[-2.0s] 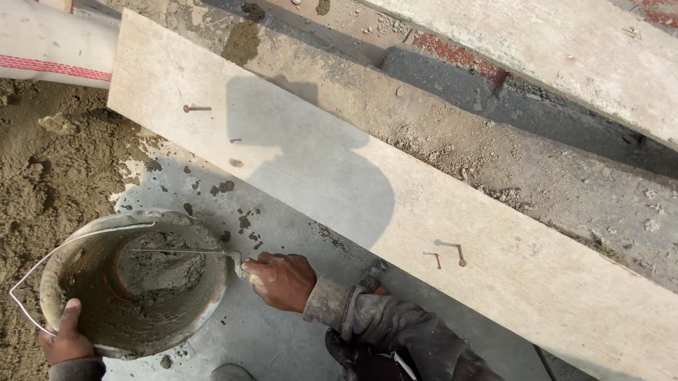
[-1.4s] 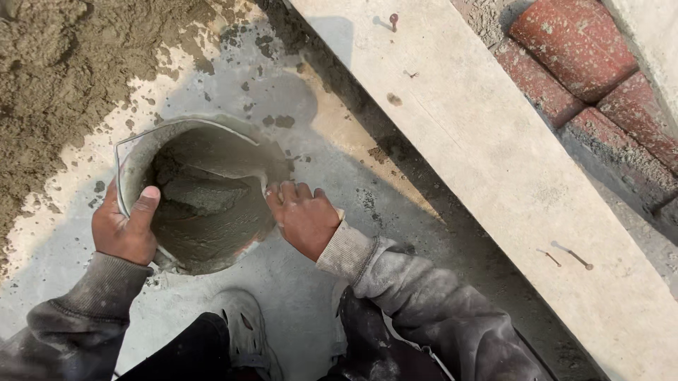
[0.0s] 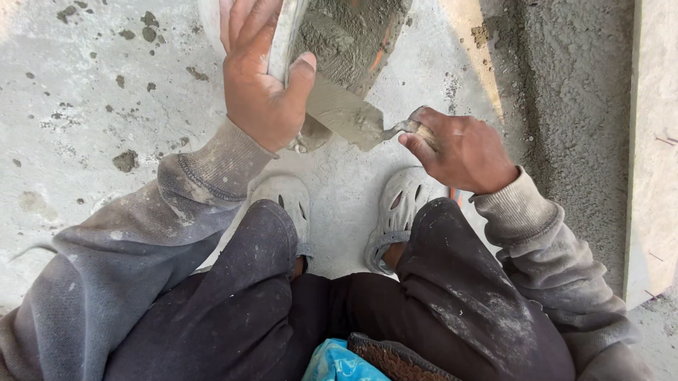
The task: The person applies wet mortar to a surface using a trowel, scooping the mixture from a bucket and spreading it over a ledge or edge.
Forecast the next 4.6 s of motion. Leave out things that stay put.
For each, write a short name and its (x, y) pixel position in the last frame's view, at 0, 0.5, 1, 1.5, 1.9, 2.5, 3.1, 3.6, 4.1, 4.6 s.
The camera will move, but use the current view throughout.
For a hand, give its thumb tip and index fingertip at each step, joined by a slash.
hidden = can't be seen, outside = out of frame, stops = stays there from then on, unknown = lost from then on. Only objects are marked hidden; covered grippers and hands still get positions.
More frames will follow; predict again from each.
mortar-coated bucket with wire handle: (312, 48) (309, 40) (216, 26) (282, 53) (301, 40) (214, 24) (212, 25) (216, 27) (188, 42) (190, 41)
steel trowel with wooden handle: (362, 122) (361, 64) (473, 22) (314, 144) (331, 70) (391, 100) (452, 69) (406, 47) (435, 1) (474, 38)
left hand: (306, 64)/(298, 5) (283, 81)/(282, 9) (150, 63)/(140, 19) (246, 97)/(206, 23) (294, 103)/(295, 26) (149, 36)/outside (137, 49)/(136, 22) (134, 55)/outside (96, 82)/(78, 54) (104, 75)/(108, 69)
right hand: (406, 133)/(420, 118) (379, 91)/(398, 74) (511, 49)/(498, 66) (357, 149)/(359, 158) (348, 88)/(362, 71) (445, 121)/(449, 120) (457, 122)/(482, 105) (436, 78)/(442, 78) (447, 29)/(466, 17) (478, 76)/(502, 64)

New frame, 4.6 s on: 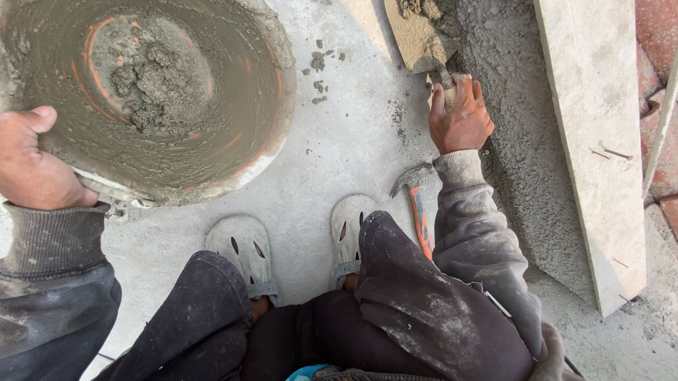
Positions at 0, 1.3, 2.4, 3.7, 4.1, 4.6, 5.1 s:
mortar-coated bucket with wire handle: (143, 83) (144, 74) (146, 80) (150, 83) (148, 80) (212, 93) (237, 98)
steel trowel with wooden handle: (428, 51) (422, 5) outside (465, 19) (368, 73) (293, 132) (254, 87)
left hand: (54, 126)/(59, 120) (47, 116)/(55, 114) (52, 113)/(33, 69) (63, 117)/(48, 74) (60, 113)/(45, 71) (147, 104)/(119, 49) (170, 83)/(170, 49)
right hand: (437, 87)/(459, 74) (422, 35)/(443, 31) (436, 9)/(433, 25) (462, 67)/(482, 60) (428, 75)/(431, 71) (336, 198)/(341, 169) (319, 130)/(299, 99)

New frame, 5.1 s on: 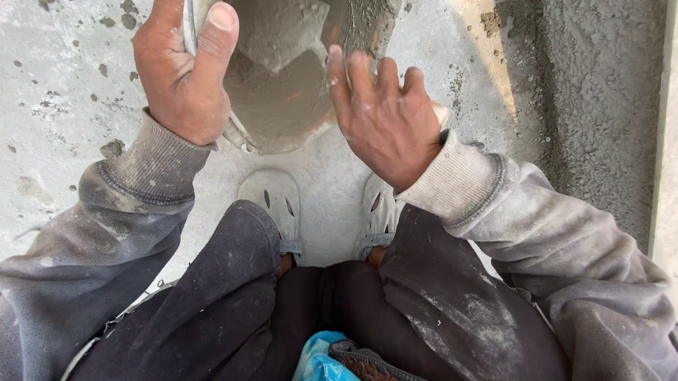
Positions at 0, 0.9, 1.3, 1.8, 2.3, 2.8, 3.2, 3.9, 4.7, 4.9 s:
mortar-coated bucket with wire handle: (288, 48) (294, 56) (294, 59) (241, 37) (146, 19) (103, 56) (116, 74) (113, 71) (115, 69) (116, 61)
steel trowel with wooden handle: (302, 42) (318, 83) (328, 60) (326, 80) (408, 66) (350, 19) outside outside outside outside
left hand: (222, 21)/outside (256, 48)/outside (289, 85)/(273, 16) (155, 49)/(161, 11) (11, 36)/(19, 8) (11, 90)/(13, 72) (22, 100)/(25, 84) (25, 100)/(25, 86) (25, 99)/(23, 81) (24, 94)/(20, 74)
right hand: (365, 97)/(348, 59) (363, 119)/(357, 91) (351, 93)/(356, 84) (356, 149)/(370, 126) (438, 140)/(462, 102) (413, 63)/(410, 48) (447, 20)/(464, 9) outside (437, 15)/outside outside

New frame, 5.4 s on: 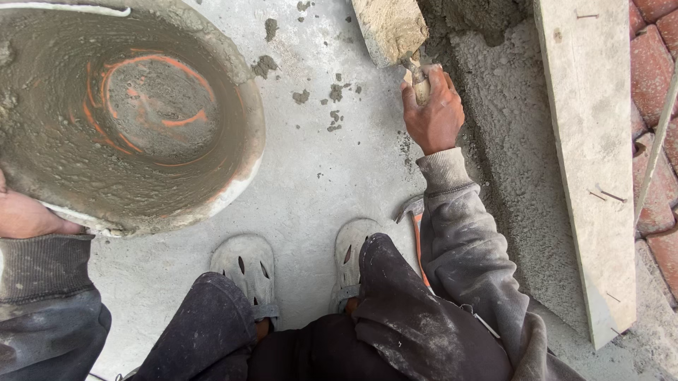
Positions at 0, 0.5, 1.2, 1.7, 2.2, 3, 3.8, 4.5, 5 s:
mortar-coated bucket with wire handle: (125, 111) (135, 104) (139, 105) hidden hidden (188, 88) (180, 97) (168, 90) (161, 93)
steel trowel with wooden handle: (399, 40) (411, 27) (459, 49) (397, 174) (388, 97) outside outside (394, 21) (443, 55)
left hand: (52, 151)/(46, 134) (60, 147)/(53, 130) (70, 143)/(60, 125) unknown
right hand: (403, 84)/(424, 67) (411, 61)/(435, 42) (454, 92)/(481, 83) (455, 170)/(454, 159) (409, 139)/(420, 127) (396, 1)/outside outside (401, 55)/(416, 43) (453, 97)/(472, 88)

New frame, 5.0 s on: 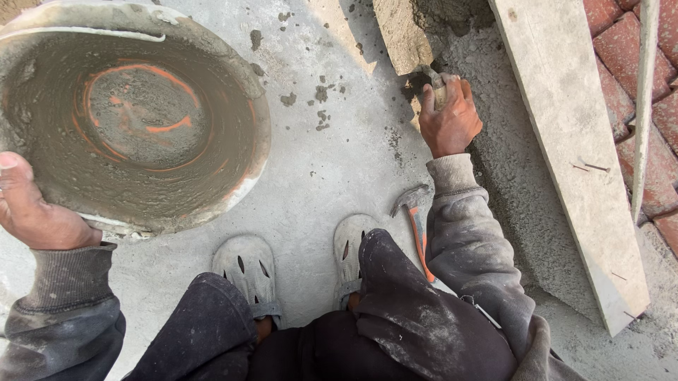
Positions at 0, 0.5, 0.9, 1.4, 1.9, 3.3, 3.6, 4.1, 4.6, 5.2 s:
mortar-coated bucket with wire handle: (130, 120) (126, 126) (133, 139) (114, 132) (119, 136) (128, 130) (120, 128) (114, 135) (114, 126) (112, 132)
steel trowel with wooden handle: (411, 51) (435, 79) (357, 40) (362, 39) outside outside (374, 36) (349, 22) outside (381, 15)
left hand: (15, 168)/(33, 157) (16, 162)/(39, 136) (25, 172)/(25, 135) outside outside (18, 170)/(26, 133) (11, 167)/(16, 126) outside/(5, 143) outside outside
right hand: (426, 91)/(445, 80) (442, 127)/(462, 119) (391, 66)/(388, 75) (381, 85)/(395, 71) outside outside/(404, 1) (397, 74)/(410, 74) (372, 48)/(384, 41) (359, 0)/outside (393, 58)/(417, 43)

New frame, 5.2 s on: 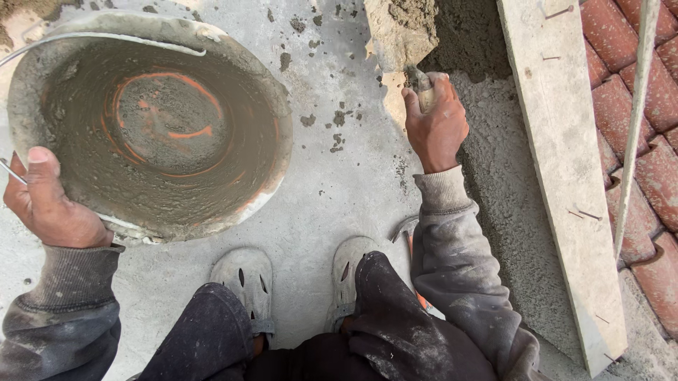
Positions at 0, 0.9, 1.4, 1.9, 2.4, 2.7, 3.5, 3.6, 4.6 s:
mortar-coated bucket with wire handle: (150, 125) (157, 114) (156, 116) (162, 119) (174, 128) (176, 134) (225, 133) (231, 138) (217, 143)
steel trowel with wooden handle: (406, 48) (397, 93) (401, 69) (436, 96) (404, 103) (470, 77) (291, 142) (293, 127) (240, 154)
left hand: (43, 152)/(44, 113) (44, 159)/(66, 173) (47, 160)/(75, 151) (55, 156)/(73, 148) (71, 150)/(76, 116) (70, 154)/(75, 125) (168, 153)/(146, 108) (183, 154)/(163, 106) (145, 118)/(148, 125)
right hand: (412, 87)/(435, 76) (413, 126)/(425, 116) (412, 98)/(425, 91) (445, 126)/(465, 119) (455, 134)/(461, 128) (491, 105)/(482, 118) (324, 185)/(320, 182) (320, 153)/(324, 164) (281, 185)/(277, 168)

